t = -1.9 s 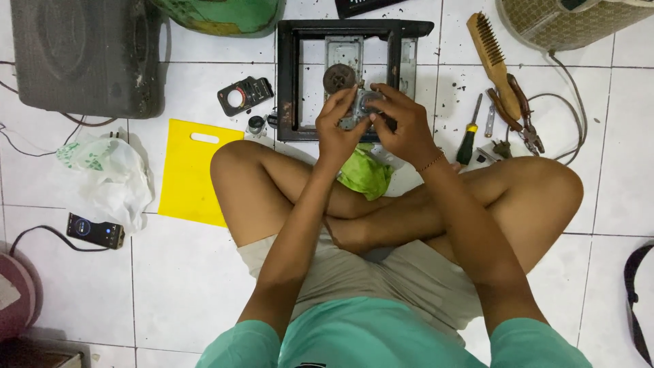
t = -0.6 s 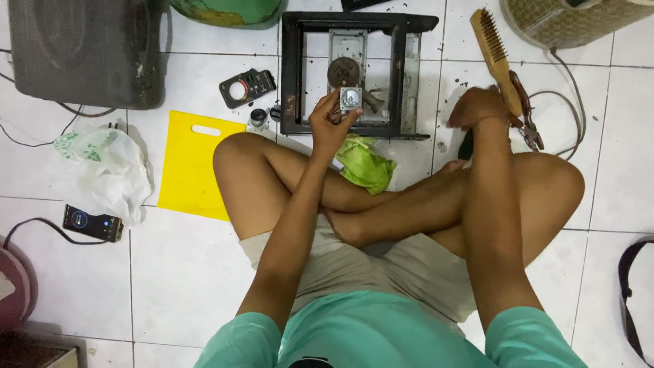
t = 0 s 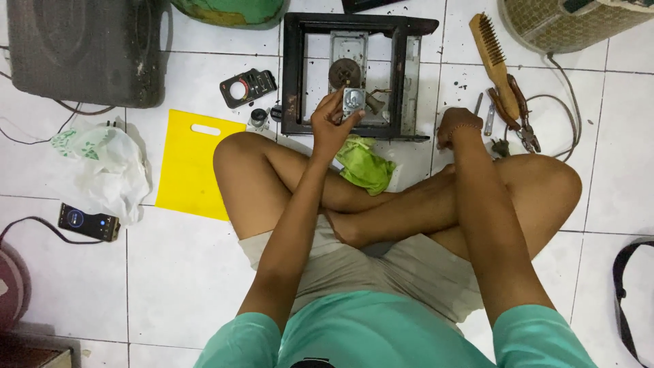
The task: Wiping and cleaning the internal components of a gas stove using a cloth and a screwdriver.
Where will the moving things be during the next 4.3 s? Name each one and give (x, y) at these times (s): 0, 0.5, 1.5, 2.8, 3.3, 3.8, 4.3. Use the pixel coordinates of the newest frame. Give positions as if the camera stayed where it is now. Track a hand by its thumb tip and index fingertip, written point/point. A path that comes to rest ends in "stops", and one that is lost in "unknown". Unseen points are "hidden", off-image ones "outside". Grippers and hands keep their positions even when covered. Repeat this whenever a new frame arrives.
silver gas valve assembly: (354, 101) (359, 97) (372, 96) (378, 130) (385, 134) (387, 133) (389, 120)
small metal valve pin: hidden (439, 90) (401, 102) (404, 126) (406, 133) (404, 130) (397, 116)
left hand: (363, 109)/(344, 83) (369, 108)/(354, 75) (358, 104)/(367, 76) (370, 151)/(386, 101) (381, 154)/(396, 107) (384, 151)/(400, 101) (394, 135)/(400, 96)
right hand: (444, 146)/(450, 140) (445, 93)/(443, 87) (396, 104)/(406, 92) (413, 119)/(413, 117) (410, 127)/(410, 129) (412, 120)/(407, 131) (406, 113)/(405, 109)

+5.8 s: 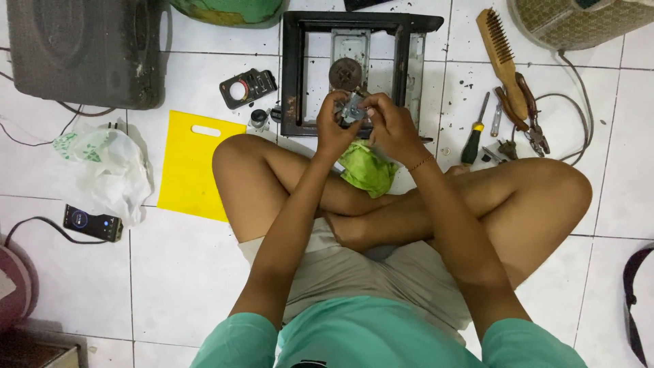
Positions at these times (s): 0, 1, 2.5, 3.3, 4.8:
silver gas valve assembly: (353, 108) (354, 107) (338, 98) (333, 99) (341, 99)
left hand: (361, 116)/(349, 96) (353, 117)/(350, 92) (330, 102)/(338, 88) (326, 100)/(337, 88) (329, 106)/(337, 90)
right hand: (373, 111)/(361, 106) (374, 106)/(361, 104) (368, 101)/(365, 95) (362, 107)/(357, 102) (355, 108)/(355, 105)

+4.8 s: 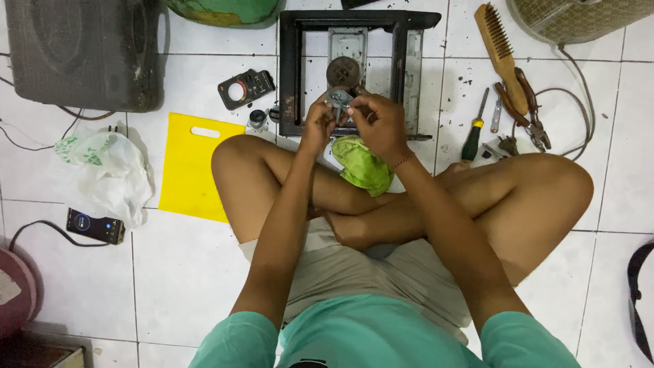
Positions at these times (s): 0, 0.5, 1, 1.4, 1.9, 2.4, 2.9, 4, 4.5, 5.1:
silver gas valve assembly: (339, 99) (340, 100) (342, 96) (347, 97) (347, 107) (351, 109) (354, 110) (358, 110) (358, 111) (361, 97)
small metal valve pin: (346, 108) hidden hidden hidden hidden hidden hidden (384, 110) (382, 116) hidden
left hand: (327, 106)/(335, 90) (334, 106)/(341, 80) (340, 105)/(340, 75) (355, 112)/(345, 78) (359, 117)/(350, 88) (363, 107)/(354, 86) (362, 108)/(359, 88) (366, 103)/(360, 84) (362, 102)/(359, 84) (359, 110)/(349, 81)
right hand: (352, 108)/(352, 104) (357, 107)/(356, 105) (363, 106)/(361, 102) (369, 101)/(369, 101) (365, 98)/(361, 91) (364, 94)/(358, 91) (365, 98)/(361, 93) (367, 96)/(363, 93) (365, 98)/(364, 99) (381, 88)/(379, 84)

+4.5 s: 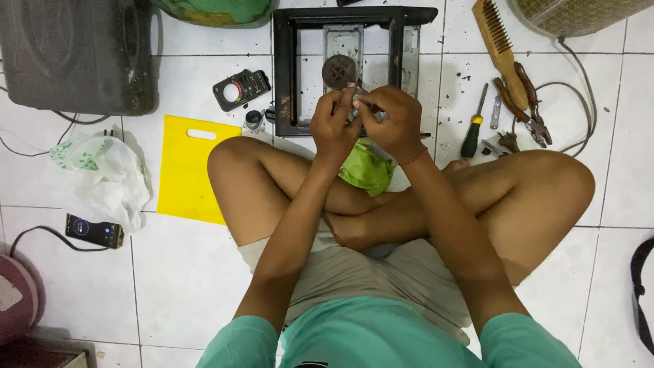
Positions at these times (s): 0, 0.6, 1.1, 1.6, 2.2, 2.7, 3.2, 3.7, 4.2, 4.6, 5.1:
silver gas valve assembly: (354, 110) (357, 97) (351, 96) (351, 100) (345, 102) (345, 108) (344, 108) (342, 105) (336, 111) (342, 107) (344, 105)
left hand: (358, 101)/(354, 84) (356, 110)/(344, 80) (350, 107)/(331, 75) (363, 113)/(334, 80) (356, 114)/(332, 85) (358, 118)/(337, 94) (356, 117)/(338, 95) (345, 112)/(331, 93) (333, 115)/(330, 95) (341, 115)/(333, 96) (344, 114)/(335, 97)
right hand: (361, 98)/(360, 99) (377, 88)/(375, 84) (365, 95)/(363, 89) (363, 97)/(359, 91) (369, 101)/(365, 95) (363, 106)/(355, 98) (356, 108)/(353, 95) (357, 106)/(355, 97) (353, 113)/(350, 103) (358, 110)/(356, 101) (357, 103)/(352, 102)

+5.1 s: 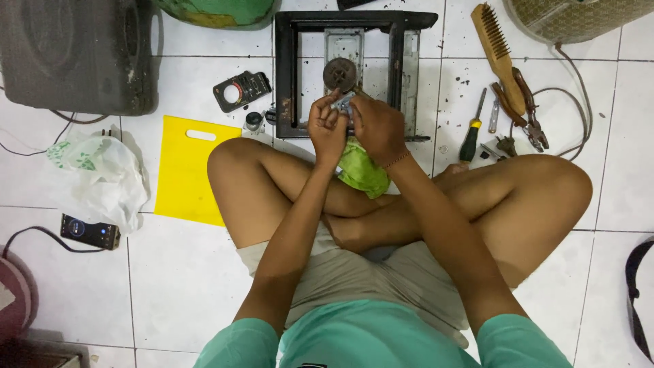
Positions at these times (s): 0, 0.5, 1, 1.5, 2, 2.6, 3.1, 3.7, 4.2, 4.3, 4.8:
right hand: (357, 105)/(353, 104) (359, 106)/(356, 98) (360, 104)/(359, 94) (369, 100)/(358, 100) (368, 99)/(358, 100) (365, 102)/(359, 101) (361, 100)/(359, 100) (373, 92)/(371, 85) (364, 98)/(361, 92) stops

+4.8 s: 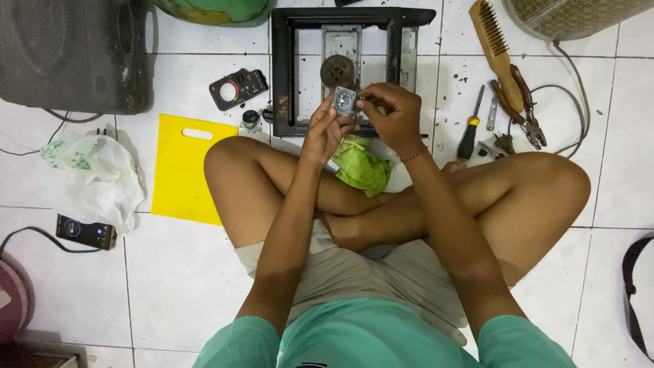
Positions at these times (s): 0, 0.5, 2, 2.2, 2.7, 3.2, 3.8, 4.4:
left hand: (332, 109)/(339, 89) (327, 104)/(342, 85) (329, 114)/(335, 79) (330, 113)/(334, 80) (335, 111)/(337, 82) (337, 109)/(341, 87) (320, 104)/(343, 107) (326, 107)/(348, 108)
right hand: (361, 95)/(362, 90) (351, 108)/(352, 104) (355, 108)/(352, 109) (357, 108)/(354, 108) (362, 98)/(359, 91) (365, 93)/(367, 84) (363, 96)/(361, 86) (360, 98)/(360, 90)

